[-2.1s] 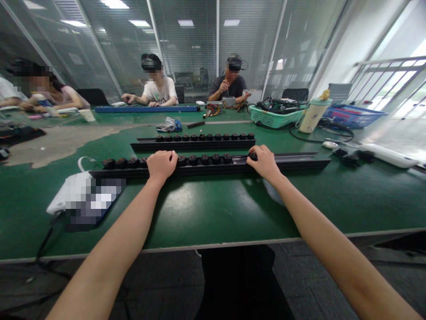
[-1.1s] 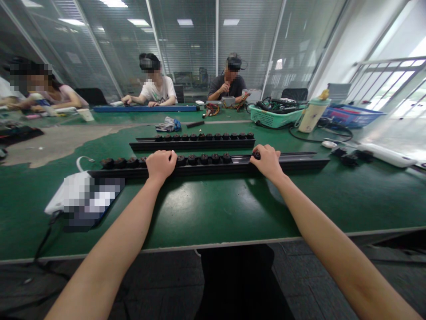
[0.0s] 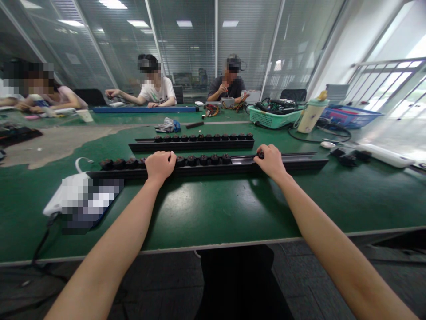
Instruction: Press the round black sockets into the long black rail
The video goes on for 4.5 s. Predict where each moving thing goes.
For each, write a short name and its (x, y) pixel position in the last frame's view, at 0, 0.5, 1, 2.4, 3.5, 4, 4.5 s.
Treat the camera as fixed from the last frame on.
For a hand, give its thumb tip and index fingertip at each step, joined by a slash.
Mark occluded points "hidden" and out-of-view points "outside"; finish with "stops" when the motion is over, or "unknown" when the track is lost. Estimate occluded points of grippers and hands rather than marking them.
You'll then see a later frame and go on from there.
round black socket: (261, 154) (261, 154) (264, 154) (268, 153) (275, 155) stops
right hand: (257, 157)/(256, 154) (258, 157)/(256, 154) (260, 156)/(259, 154) (266, 155)/(264, 153) stops

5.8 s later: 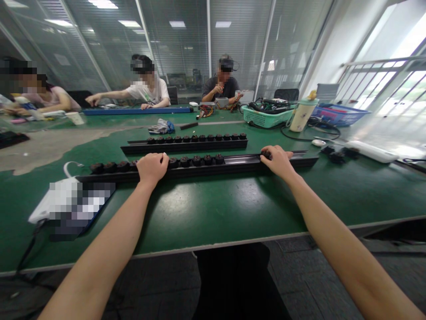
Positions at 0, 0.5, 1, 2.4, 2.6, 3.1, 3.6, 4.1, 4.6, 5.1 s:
round black socket: (268, 155) (269, 154) (271, 154) (275, 153) (276, 153) (277, 153) (279, 153) (281, 152) (282, 152) (284, 151)
right hand: (262, 156)/(260, 153) (264, 155)/(262, 153) (267, 155)/(264, 153) (272, 155)/(269, 153) (273, 154)/(270, 153) (274, 154)/(271, 153) (276, 154)/(274, 152) (278, 153)/(276, 152) (280, 154)/(278, 151) (283, 154)/(281, 151)

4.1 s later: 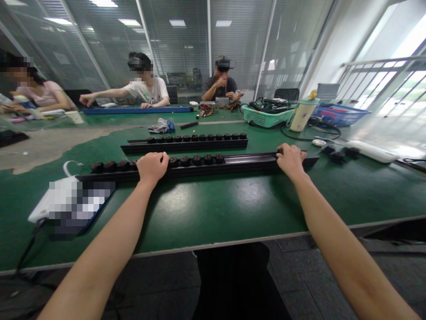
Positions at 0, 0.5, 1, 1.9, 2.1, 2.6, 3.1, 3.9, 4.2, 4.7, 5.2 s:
round black socket: (281, 152) (283, 152) (285, 151) (288, 150) (289, 150) (288, 151) (290, 151) (294, 150) stops
right hand: (278, 153)/(276, 151) (281, 154)/(279, 150) (283, 154)/(281, 150) (288, 153)/(284, 150) (288, 153)/(285, 151) (288, 153)/(284, 150) (289, 154)/(286, 150) (293, 152)/(291, 149) (295, 152)/(293, 148) stops

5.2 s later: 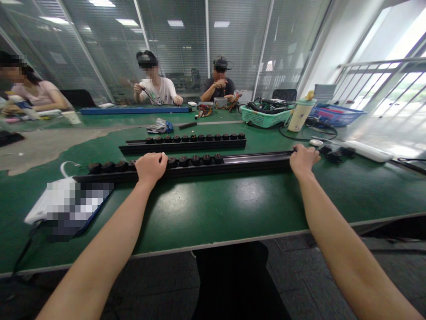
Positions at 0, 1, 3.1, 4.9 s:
round black socket: (296, 150) (303, 151) (311, 151) hidden
right hand: (295, 152)/(294, 148) (297, 152)/(295, 149) (306, 151)/(304, 146) (325, 154)/(320, 149)

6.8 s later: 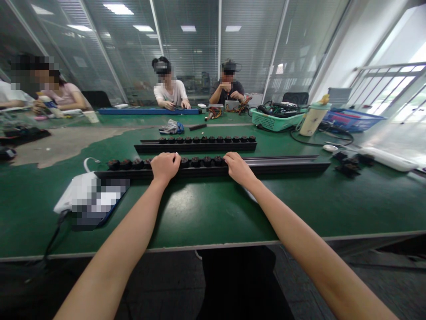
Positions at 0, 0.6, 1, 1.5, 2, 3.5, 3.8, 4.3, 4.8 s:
right hand: (229, 163)/(219, 163) (228, 161)/(220, 162) (229, 162)/(222, 164) (231, 162)/(221, 164) (233, 164)/(223, 165) (236, 162)/(226, 163) stops

